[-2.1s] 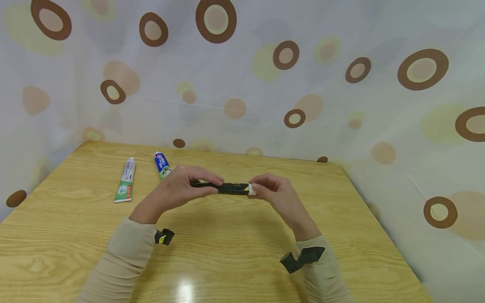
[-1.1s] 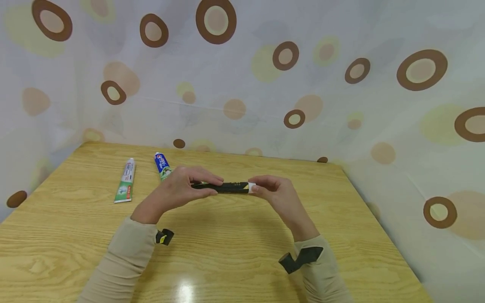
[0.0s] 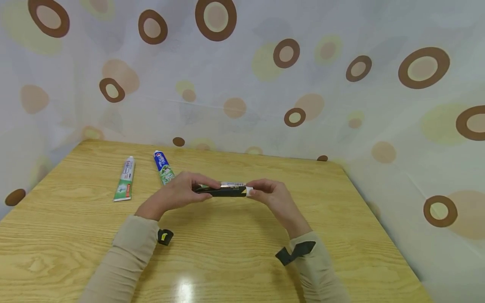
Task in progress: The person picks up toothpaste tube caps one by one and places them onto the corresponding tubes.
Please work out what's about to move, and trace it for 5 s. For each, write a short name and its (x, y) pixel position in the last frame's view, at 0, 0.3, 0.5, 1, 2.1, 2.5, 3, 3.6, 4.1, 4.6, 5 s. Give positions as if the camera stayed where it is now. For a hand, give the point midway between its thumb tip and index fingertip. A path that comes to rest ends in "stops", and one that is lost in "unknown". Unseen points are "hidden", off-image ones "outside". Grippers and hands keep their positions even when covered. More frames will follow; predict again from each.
black toothpaste tube: (219, 191) (218, 194) (219, 196) (219, 198) (218, 204) stops
white toothpaste cap: (249, 191) (249, 194) (249, 195) (249, 198) (248, 204) stops
white and green toothpaste tube: (126, 178) (126, 178) (126, 178) (126, 178) (126, 178) (126, 178) (126, 178) (126, 178) (128, 169) (134, 175) (136, 179)
left hand: (223, 191) (221, 193) (220, 194) (219, 196) (219, 204) (218, 201) (201, 179) (159, 165) (146, 176) stops
right hand: (253, 187) (253, 189) (254, 191) (254, 194) (252, 198) (263, 188) (275, 186) (279, 188) (277, 191) stops

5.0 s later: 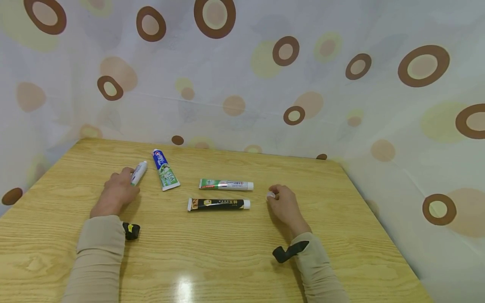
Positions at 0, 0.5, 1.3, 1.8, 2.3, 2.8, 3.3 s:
white and green toothpaste tube: (135, 178) (132, 173) (134, 163) (141, 157) (150, 152) (165, 154) (176, 158)
left hand: (145, 178) (144, 171) (145, 160) (152, 156) (160, 154) (174, 157) (184, 161)

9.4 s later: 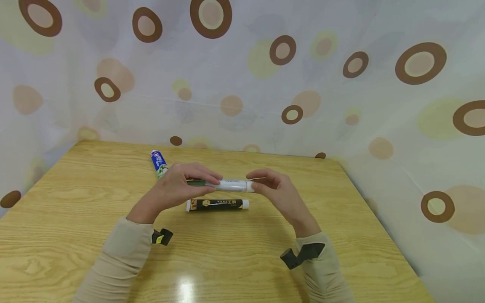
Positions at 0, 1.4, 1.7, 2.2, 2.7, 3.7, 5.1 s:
white and green toothpaste tube: (217, 184) (217, 185) (216, 184) (216, 183) (216, 183) (217, 184) (219, 207)
white toothpaste cap: (250, 187) (250, 187) (250, 186) (249, 184) (249, 183) (249, 186) (249, 207)
left hand: (222, 187) (222, 187) (222, 187) (222, 186) (222, 185) (222, 185) (227, 207)
right hand: (255, 180) (254, 181) (254, 181) (254, 181) (254, 180) (253, 181) (251, 202)

